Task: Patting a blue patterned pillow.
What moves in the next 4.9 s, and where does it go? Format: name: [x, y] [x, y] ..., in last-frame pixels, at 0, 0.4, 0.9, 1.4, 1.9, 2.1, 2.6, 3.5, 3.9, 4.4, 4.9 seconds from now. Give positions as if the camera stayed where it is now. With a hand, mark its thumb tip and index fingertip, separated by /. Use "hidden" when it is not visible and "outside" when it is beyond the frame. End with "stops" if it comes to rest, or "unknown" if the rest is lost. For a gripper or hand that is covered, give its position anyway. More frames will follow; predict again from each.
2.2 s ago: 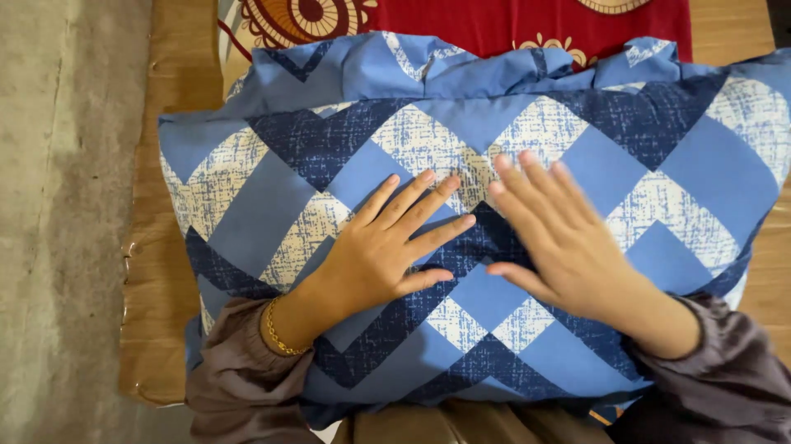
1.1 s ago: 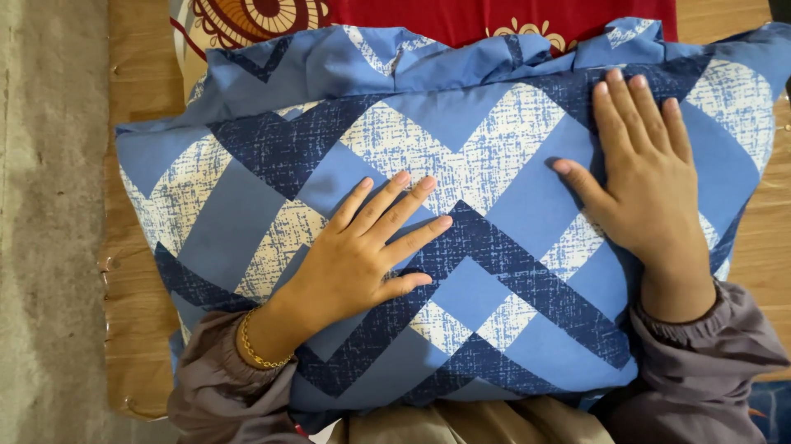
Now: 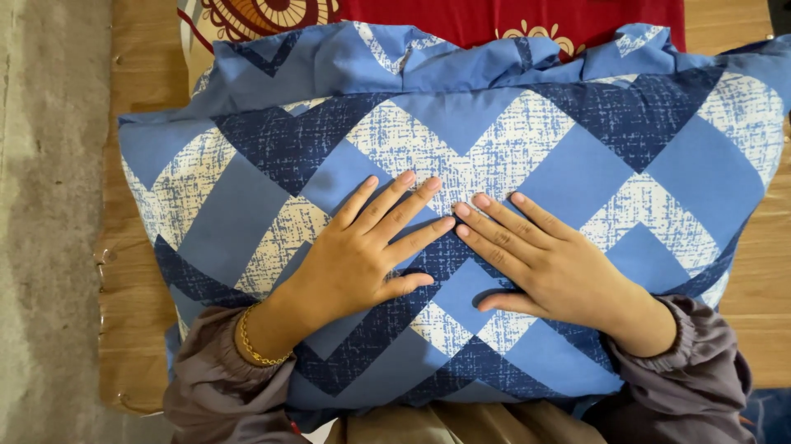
right hand: [474, 312]/[461, 223] [482, 307]/[468, 220] [554, 195]/[578, 118] [566, 163]/[601, 101] [518, 295]/[546, 189] [463, 352]/[445, 263] [468, 338]/[449, 256] [519, 261]/[527, 173] [544, 206]/[596, 123] [452, 235]/[450, 150] [451, 235]/[448, 147]

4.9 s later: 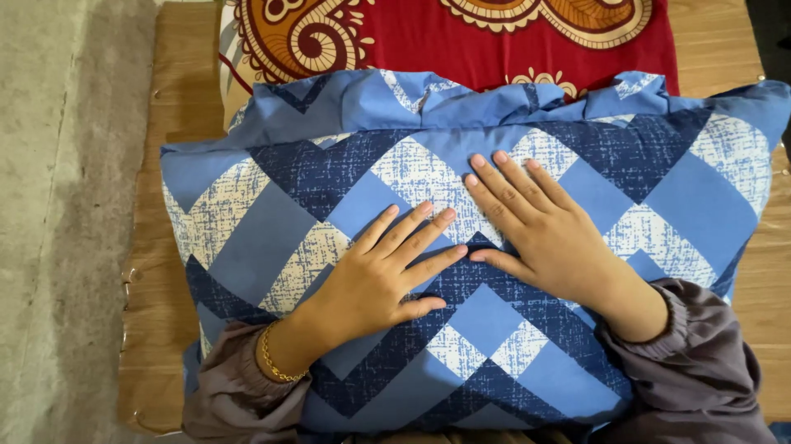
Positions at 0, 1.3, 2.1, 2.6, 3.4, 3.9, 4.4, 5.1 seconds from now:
right hand: [470, 257]/[468, 175] [527, 189]/[568, 120] [463, 310]/[446, 218] [463, 287]/[465, 196] [522, 184]/[546, 131] [520, 161]/[546, 93] [548, 118]/[565, 62] [579, 234]/[597, 185]

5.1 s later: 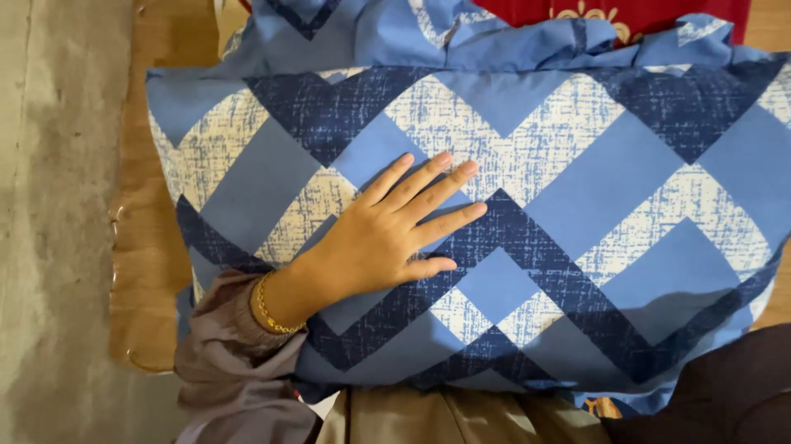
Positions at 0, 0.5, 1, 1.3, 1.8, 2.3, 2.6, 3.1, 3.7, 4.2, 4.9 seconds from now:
left hand: [456, 273]/[484, 208] [459, 272]/[488, 207] [462, 269]/[489, 208] [465, 274]/[494, 210] [464, 272]/[491, 210] [472, 277]/[499, 214] [472, 278]/[499, 215] [470, 278]/[499, 213] [467, 273]/[485, 210] [476, 268]/[471, 168] [475, 270]/[471, 168]
right hand: [612, 197]/[644, 142] [628, 260]/[666, 215] [680, 259]/[783, 188] [620, 254]/[722, 186] [485, 241]/[493, 148] [562, 172]/[592, 85] [577, 157]/[641, 84] [531, 203]/[566, 114] [475, 292]/[484, 185] [531, 223]/[581, 108] [566, 170]/[651, 85]

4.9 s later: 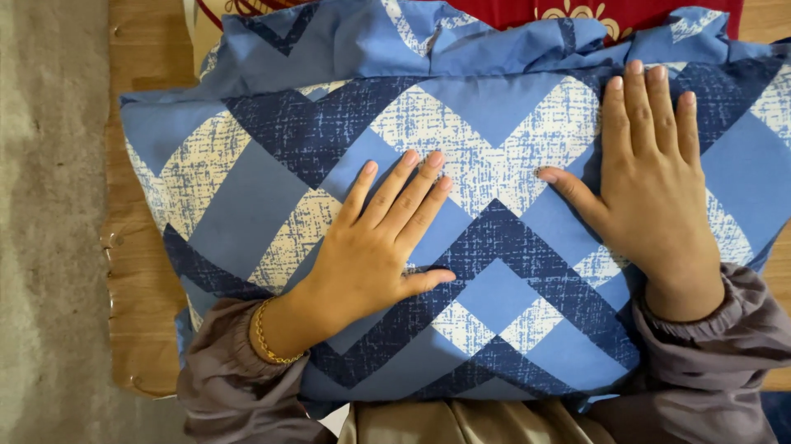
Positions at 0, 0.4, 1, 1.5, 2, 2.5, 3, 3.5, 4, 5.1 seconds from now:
left hand: [455, 280]/[445, 178] [452, 249]/[441, 166] [453, 266]/[437, 171] stops
right hand: [541, 175]/[622, 85] [451, 339]/[436, 237] [454, 305]/[452, 201] [518, 196]/[566, 88] [506, 194]/[536, 120] [477, 278]/[461, 258] [474, 278]/[447, 221] [497, 228]/[498, 142] [520, 186]/[564, 94] [452, 318]/[441, 217]

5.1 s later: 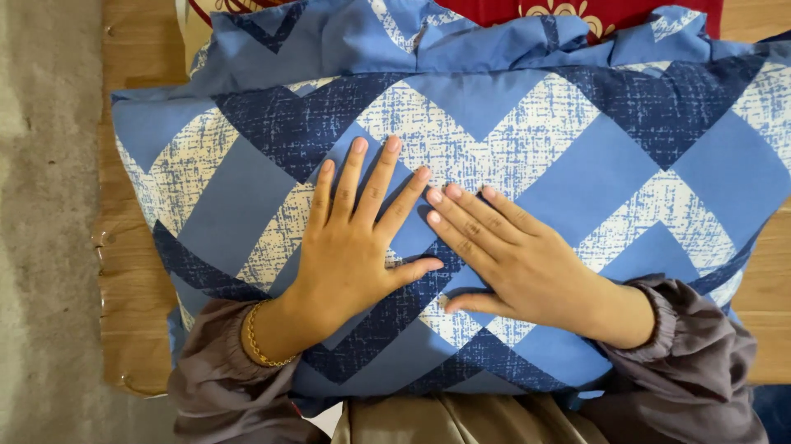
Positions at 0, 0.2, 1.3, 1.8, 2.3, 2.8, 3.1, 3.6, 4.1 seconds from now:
left hand: [442, 264]/[424, 171] [441, 266]/[423, 170] [440, 271]/[424, 172] [440, 270]/[423, 172] [442, 274]/[424, 173] [441, 305]/[455, 217] [441, 299]/[455, 213] [354, 182]/[335, 107] [434, 290]/[448, 227]
right hand: [443, 314]/[431, 214] [447, 298]/[444, 194] unknown

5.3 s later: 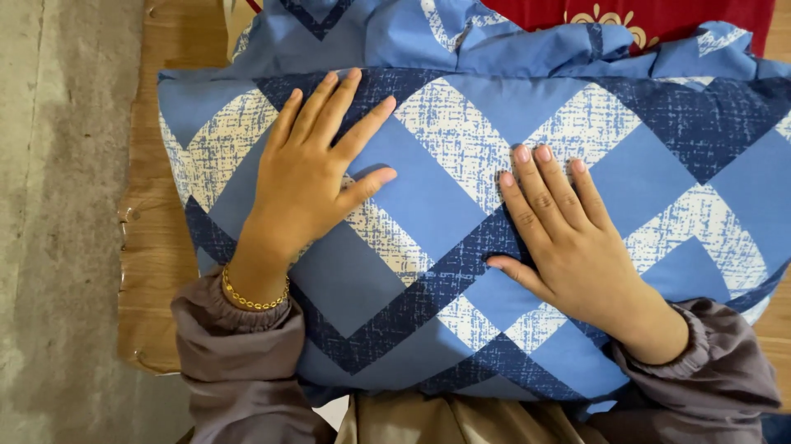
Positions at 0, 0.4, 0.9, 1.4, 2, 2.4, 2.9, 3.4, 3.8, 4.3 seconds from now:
left hand: [396, 174]/[391, 104] [409, 175]/[397, 104] [477, 312]/[496, 224] [468, 297]/[489, 212] [426, 228]/[420, 134] [393, 178]/[364, 94] [471, 296]/[488, 218] [472, 326]/[503, 256] [456, 296]/[479, 212] [349, 187]/[356, 113]

